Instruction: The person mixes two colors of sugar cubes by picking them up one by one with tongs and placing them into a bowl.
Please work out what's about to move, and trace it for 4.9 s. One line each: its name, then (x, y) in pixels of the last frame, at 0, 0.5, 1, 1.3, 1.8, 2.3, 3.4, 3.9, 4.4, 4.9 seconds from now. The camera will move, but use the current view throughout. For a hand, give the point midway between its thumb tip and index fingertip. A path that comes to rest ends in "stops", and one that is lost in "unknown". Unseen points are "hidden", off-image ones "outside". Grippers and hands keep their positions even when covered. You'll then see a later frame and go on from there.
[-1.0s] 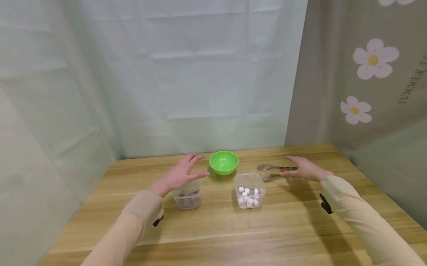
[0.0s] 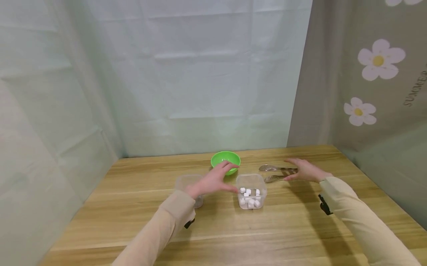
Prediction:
metal tongs: (279, 173) (279, 173) (279, 173) (279, 173) (279, 173) (278, 167) (275, 156) (269, 166) (263, 176) (257, 178)
left hand: (232, 180) (239, 184) stops
right hand: (279, 170) (277, 171) (277, 172) (277, 173) (276, 174) (276, 173) (274, 161) (268, 169) (266, 180) (263, 180)

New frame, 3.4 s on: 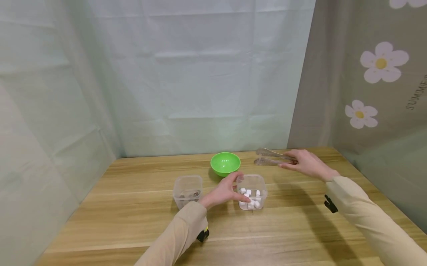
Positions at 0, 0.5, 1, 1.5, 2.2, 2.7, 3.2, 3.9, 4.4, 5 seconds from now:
metal tongs: (276, 157) (270, 167) (263, 178) (258, 180) (256, 180) (255, 180) (259, 177) (266, 174) (269, 163) (257, 153)
white sugar cube: (243, 191) (243, 191) (243, 191) (243, 191) hidden hidden hidden (247, 182) (249, 170) (239, 159)
right hand: (274, 162) (268, 170) (267, 181) (263, 182) (260, 181) (259, 181) (265, 179) (268, 175) (272, 164) (257, 155)

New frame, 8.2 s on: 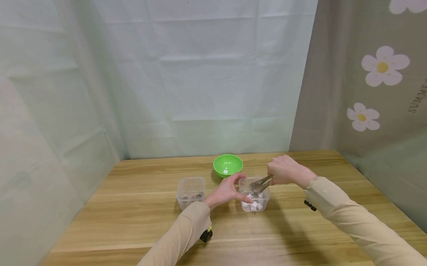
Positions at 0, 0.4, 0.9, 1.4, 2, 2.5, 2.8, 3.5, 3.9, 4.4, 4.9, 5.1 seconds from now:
metal tongs: (262, 184) (262, 184) (266, 179) (271, 174) (268, 158) (253, 157) (251, 159) (260, 157) (266, 161) (267, 170) (263, 182) (262, 184)
white sugar cube: (252, 194) (251, 193) (251, 188) (251, 182) (248, 163) (238, 163) (237, 165) (225, 169) stops
right hand: (268, 183) (267, 183) (271, 181) (273, 174) (270, 158) (256, 159) (252, 159) (261, 158) (270, 163) (271, 172) (269, 182) (268, 184)

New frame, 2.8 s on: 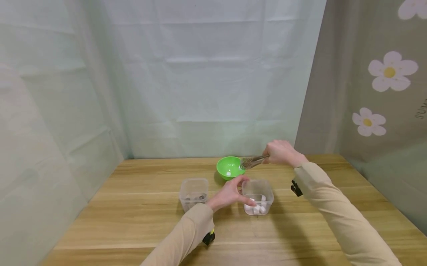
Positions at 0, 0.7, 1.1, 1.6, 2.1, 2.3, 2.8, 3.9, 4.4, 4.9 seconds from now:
metal tongs: (255, 161) (264, 160) (270, 164) (271, 173) (267, 185) (266, 186) (263, 189) (263, 190) (266, 185) (273, 174)
white sugar cube: (241, 167) (229, 170) stops
white sugar cube: (252, 199) (252, 199) (252, 199) (252, 199) hidden hidden hidden hidden (252, 195) (256, 182)
right hand: (256, 161) (265, 161) (274, 166) (276, 174) (273, 185) (272, 187) (268, 190) (268, 190) (271, 186) (276, 177)

